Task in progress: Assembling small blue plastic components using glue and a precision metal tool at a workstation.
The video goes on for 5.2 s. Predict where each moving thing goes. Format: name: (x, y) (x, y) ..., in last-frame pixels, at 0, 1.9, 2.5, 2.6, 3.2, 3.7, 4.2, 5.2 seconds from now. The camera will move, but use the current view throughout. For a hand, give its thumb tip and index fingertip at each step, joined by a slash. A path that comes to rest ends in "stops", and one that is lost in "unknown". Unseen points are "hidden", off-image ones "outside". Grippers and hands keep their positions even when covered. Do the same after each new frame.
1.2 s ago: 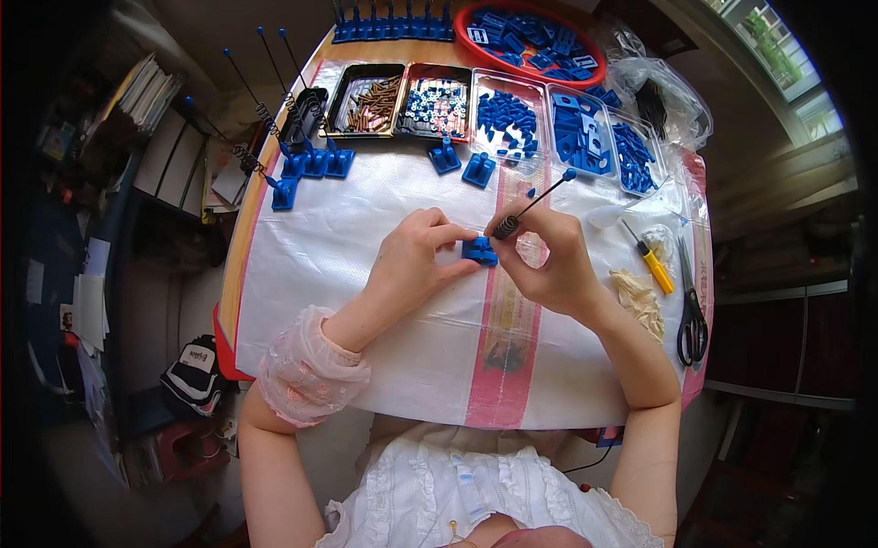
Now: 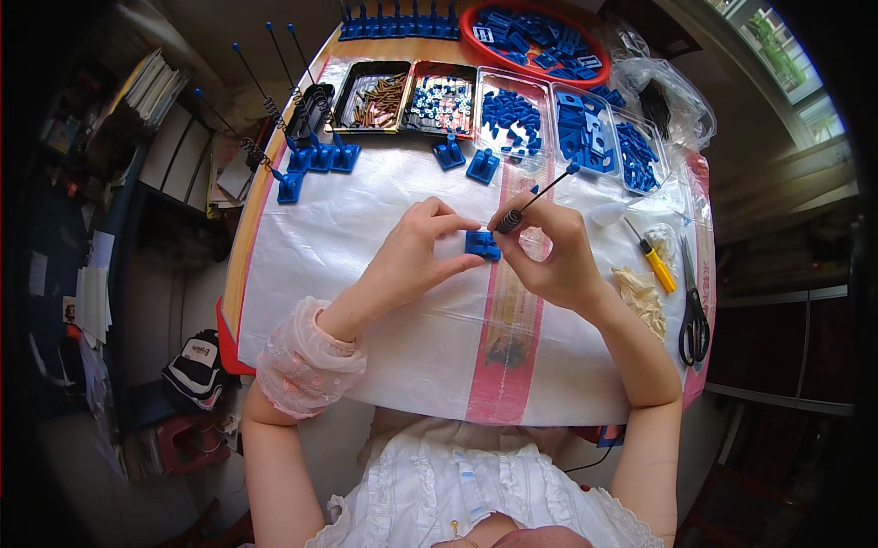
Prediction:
black coiled wire antenna with blue tip: (525, 208) (518, 194) (509, 193) stops
small white glue bottle: (605, 214) hidden (607, 212) (611, 210) (630, 236) (660, 250) (603, 271) (598, 271)
left hand: (472, 256)/(480, 223) (513, 225)/(530, 193) (507, 223)/(529, 195) stops
right hand: (499, 238)/(506, 228) (541, 245)/(553, 221) (602, 223)/(617, 203) (608, 221)/(620, 205) (632, 241)/(627, 233) (669, 248)/(666, 247) (608, 269)/(614, 270) (601, 271)/(603, 269)

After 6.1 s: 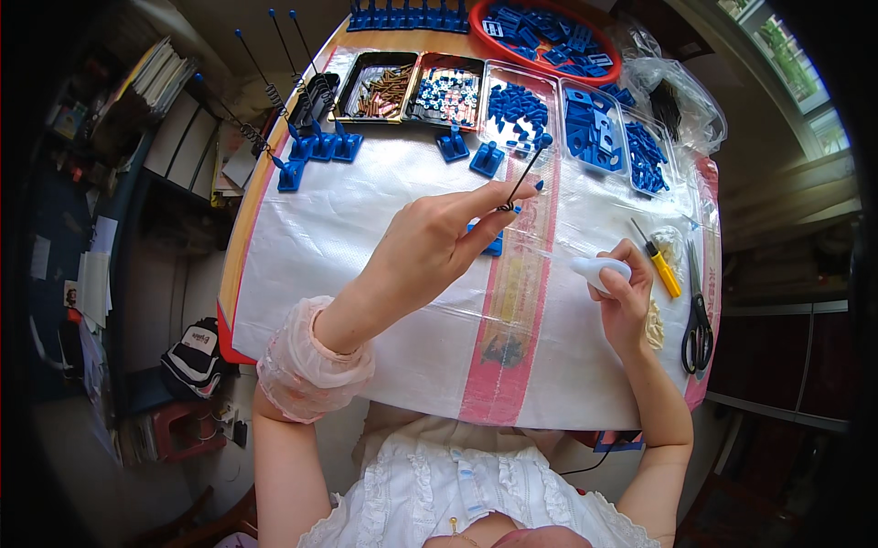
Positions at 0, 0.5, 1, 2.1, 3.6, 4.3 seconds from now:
right hand: (606, 270)/(610, 270) (604, 271)/(607, 269) (608, 268)/(615, 269) (611, 247)/(615, 254) stops

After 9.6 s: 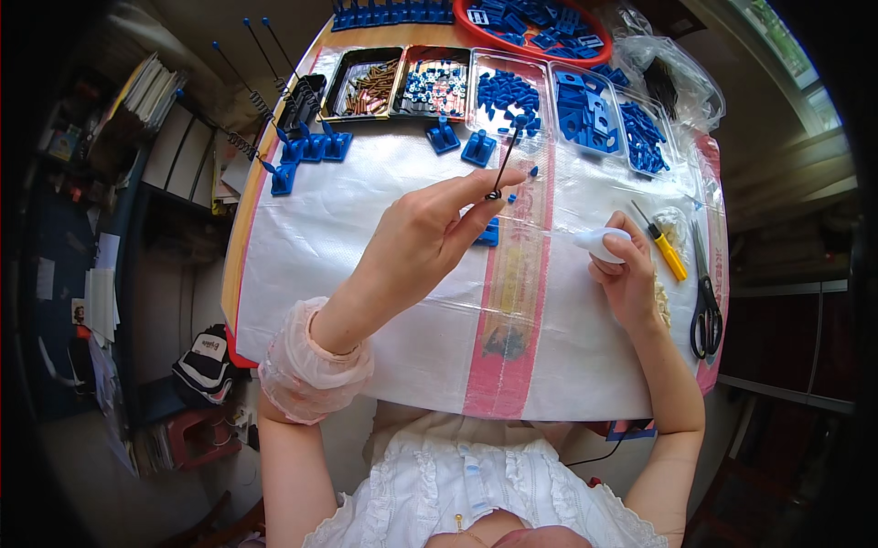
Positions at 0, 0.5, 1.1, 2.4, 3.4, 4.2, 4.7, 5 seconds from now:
small white glue bottle: (604, 242) (600, 242) (603, 242) (603, 238) (620, 167) (563, 147) stops
right hand: (608, 235)/(614, 242) (605, 234)/(611, 243) (607, 236)/(613, 243) (610, 228)/(614, 238) (630, 154)/(619, 164) (567, 126)/(568, 143) stops

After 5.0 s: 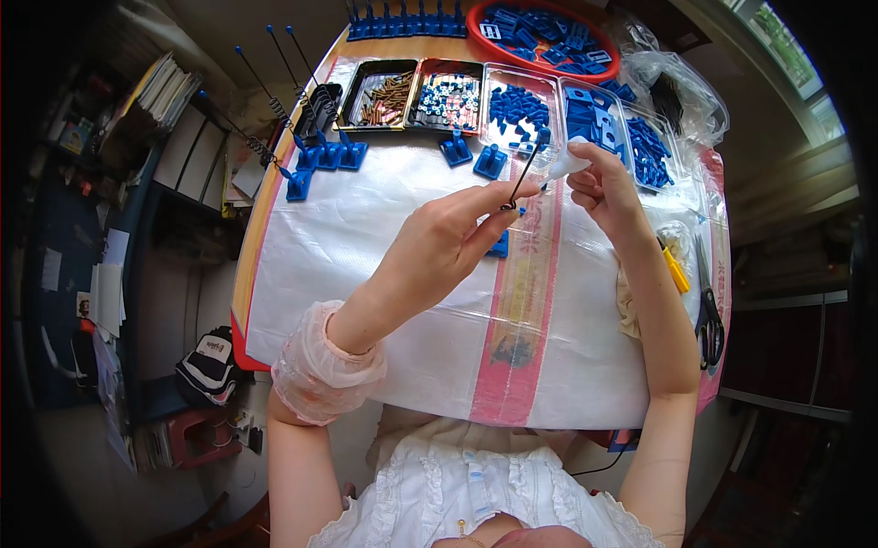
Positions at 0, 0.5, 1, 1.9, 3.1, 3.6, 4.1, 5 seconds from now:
black coiled wire antenna with blue tip: (517, 186) (518, 186) (517, 185) (508, 183) (507, 182) (501, 177) (505, 180) (524, 186)
small white glue bottle: (567, 160) (566, 161) (600, 153) (667, 254) (655, 276) (633, 200) (620, 213) hidden
right hand: (574, 143)/(579, 158) (573, 145)/(578, 157) (606, 134)/(610, 152) (662, 265)/(666, 237) (645, 290)/(652, 268) (624, 211)/(634, 195) (633, 224)/(644, 199) (505, 231)/(501, 220)

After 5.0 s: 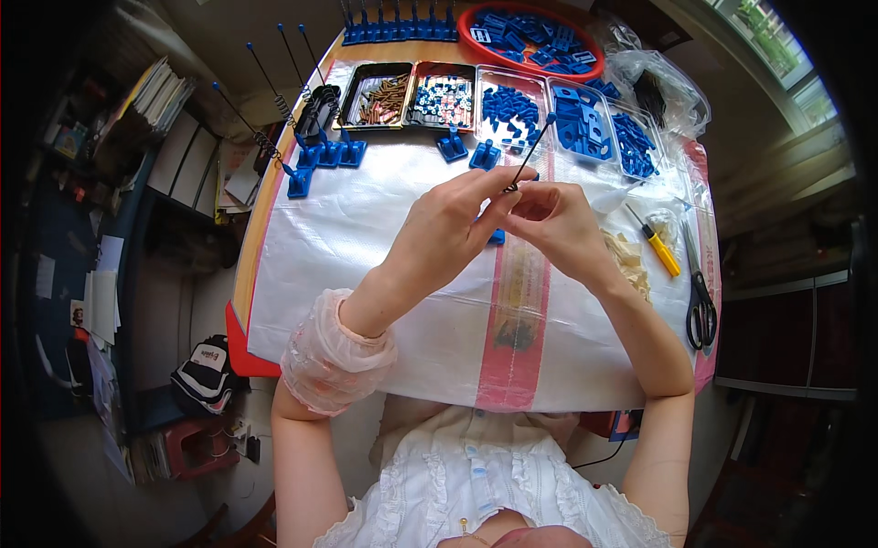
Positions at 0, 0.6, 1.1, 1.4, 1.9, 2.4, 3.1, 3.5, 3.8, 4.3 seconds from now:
black coiled wire antenna with blue tip: (519, 175) (518, 177) (536, 192) (559, 198) (560, 198) (561, 199) (569, 200) stops
left hand: (505, 197)/(521, 170) (511, 212)/(516, 158) (485, 245)/(484, 217) (488, 243)/(487, 223) stops
right hand: (502, 219)/(497, 209) (505, 215)/(503, 212) (511, 221)/(511, 214) (519, 225)/(517, 214) (519, 227)/(510, 209) (520, 227)/(511, 209) (519, 230)/(515, 217) stops

